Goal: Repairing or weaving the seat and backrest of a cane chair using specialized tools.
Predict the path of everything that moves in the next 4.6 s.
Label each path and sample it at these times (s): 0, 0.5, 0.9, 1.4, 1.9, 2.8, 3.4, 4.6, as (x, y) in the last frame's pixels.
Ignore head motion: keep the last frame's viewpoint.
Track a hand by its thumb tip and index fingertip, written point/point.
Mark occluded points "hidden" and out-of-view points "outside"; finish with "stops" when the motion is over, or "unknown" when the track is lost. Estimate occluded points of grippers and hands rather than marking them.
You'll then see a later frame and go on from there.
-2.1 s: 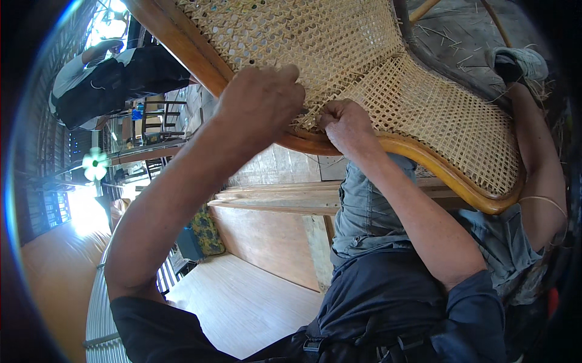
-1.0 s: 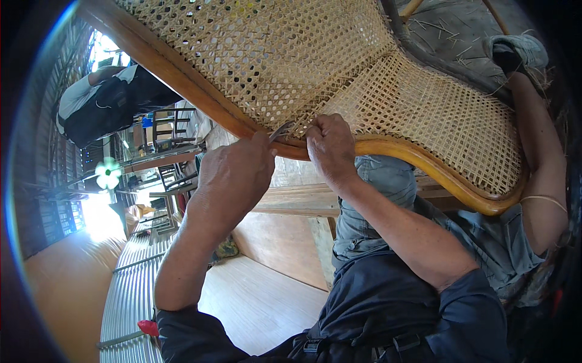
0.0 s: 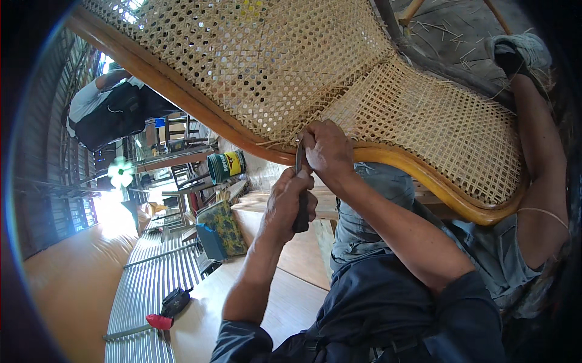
black-handled knife: (300, 181) (303, 177) (305, 177) (289, 175) (282, 173) (279, 139) (307, 123) (282, 124)
left hand: (305, 176)/(310, 173) (305, 162)/(313, 165) (302, 158)/(314, 161) (280, 158)/(298, 156) (279, 154)/(297, 156) (275, 154)/(272, 149) (290, 132)/(291, 130) (268, 138)/(265, 137)
right hand: (305, 135)/(309, 138) (307, 137)/(312, 139) (307, 136)/(312, 137) (303, 140)/(310, 140) (301, 132)/(311, 137) (304, 129)/(301, 125) (314, 136)/(310, 126) (312, 127)/(312, 123)

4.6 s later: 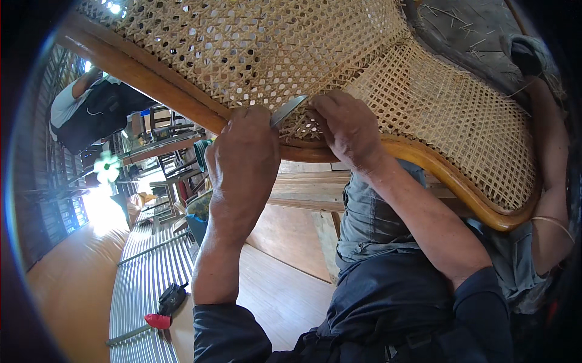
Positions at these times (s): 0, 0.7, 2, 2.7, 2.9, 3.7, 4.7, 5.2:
black-handled knife: (282, 113) (280, 119) (346, 196) (419, 150) (417, 148) (504, 229) hidden (442, 99)
long cane strand: (555, 222) (555, 222) (555, 222) (555, 222) (555, 222) (555, 243) hidden hidden
left hand: (265, 130)/(261, 129) (269, 128)/(262, 127) (366, 191)/(365, 199) (436, 154)/(432, 161) (437, 151)/(432, 160) (521, 222)/(523, 210) unknown
right hand: (317, 115)/(317, 110) (340, 117)/(339, 109) unknown

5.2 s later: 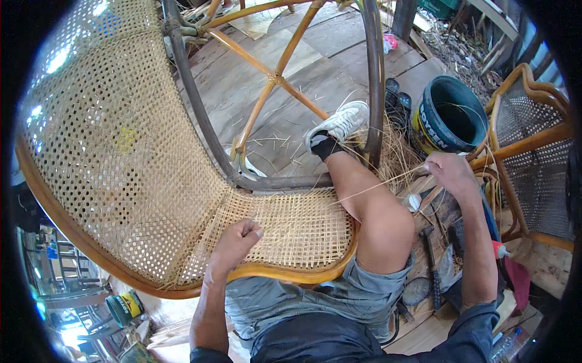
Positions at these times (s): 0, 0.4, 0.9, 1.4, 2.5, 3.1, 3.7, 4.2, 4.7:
black-handled knife: (249, 231) (227, 233) (301, 248) (294, 247) (245, 277) (245, 273) (313, 229) (283, 192) hidden
long cane strand: (382, 183) (375, 175) (364, 197) (344, 197) (361, 193) (373, 185) (393, 187) (394, 196) (399, 200)
left hand: (260, 233)/(258, 237) (240, 234)/(240, 235) (306, 252)/(304, 245) (298, 250)/(295, 252) (259, 282)/(264, 284) (259, 278)/(262, 281) (308, 234)/(308, 229) (285, 194)/(280, 207) (285, 194)/(284, 196)
right hand: (428, 168)/(432, 167) (460, 152)/(459, 154) (318, 229)/(321, 228) (307, 239)/(309, 242) (362, 159)/(362, 158) (375, 152)/(373, 153) (341, 218)/(336, 214) (316, 190)/(320, 192) (318, 198)/(322, 200)

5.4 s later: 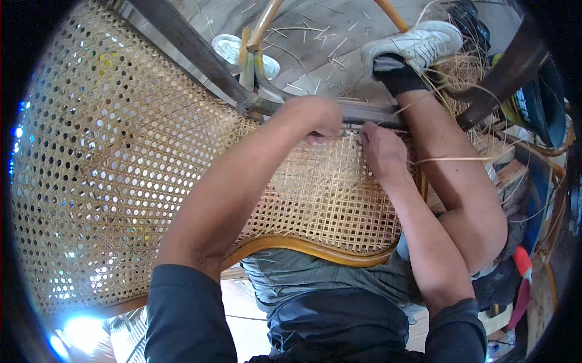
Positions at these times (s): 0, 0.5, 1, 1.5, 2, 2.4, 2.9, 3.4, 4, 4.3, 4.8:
black-handled knife: hidden (345, 127) (322, 131) (358, 126) (304, 137) (282, 138) (294, 136) (305, 134) (288, 136) (317, 148) (324, 142)
long cane strand: (455, 159) (445, 144) (461, 136) (465, 139) (447, 125) (441, 127) (413, 107) (427, 113) (417, 103) (419, 102) (413, 104)
left hand: (323, 139)/(318, 141) (340, 134)/(336, 126) (326, 141)/(316, 139) (348, 134)/(342, 130) (311, 149)/(302, 149) (329, 138)/(325, 140) (330, 139)/(329, 140) (338, 146)/(338, 145) (334, 137)/(331, 135) (302, 149)/(292, 152) (313, 141)/(303, 144)
right hand: (366, 137)/(370, 136) (372, 133)/(369, 133) (386, 119)/(384, 115) (390, 112)/(392, 110) (348, 137)/(353, 138) (362, 136)/(367, 137) (364, 142)/(357, 138) (371, 138)/(368, 134) (363, 137)/(357, 131) (364, 135)/(358, 128) (348, 143)/(350, 139)

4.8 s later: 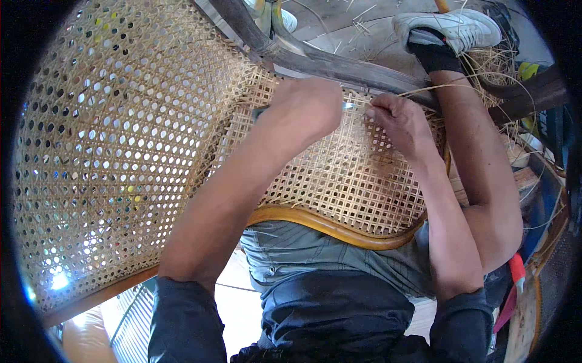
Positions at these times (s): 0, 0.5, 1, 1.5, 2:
black-handled knife: (345, 105) (293, 98) (276, 109) (230, 139) (290, 103)
left hand: (333, 102)/(320, 105) (343, 108)/(341, 108) (349, 110)/(331, 108) (319, 113)/(301, 118) (339, 117)/(335, 115)
right hand: (369, 111)/(371, 107) (380, 115)/(384, 113) (376, 111)/(381, 107) (352, 109)/(350, 107) (373, 121)/(372, 124)

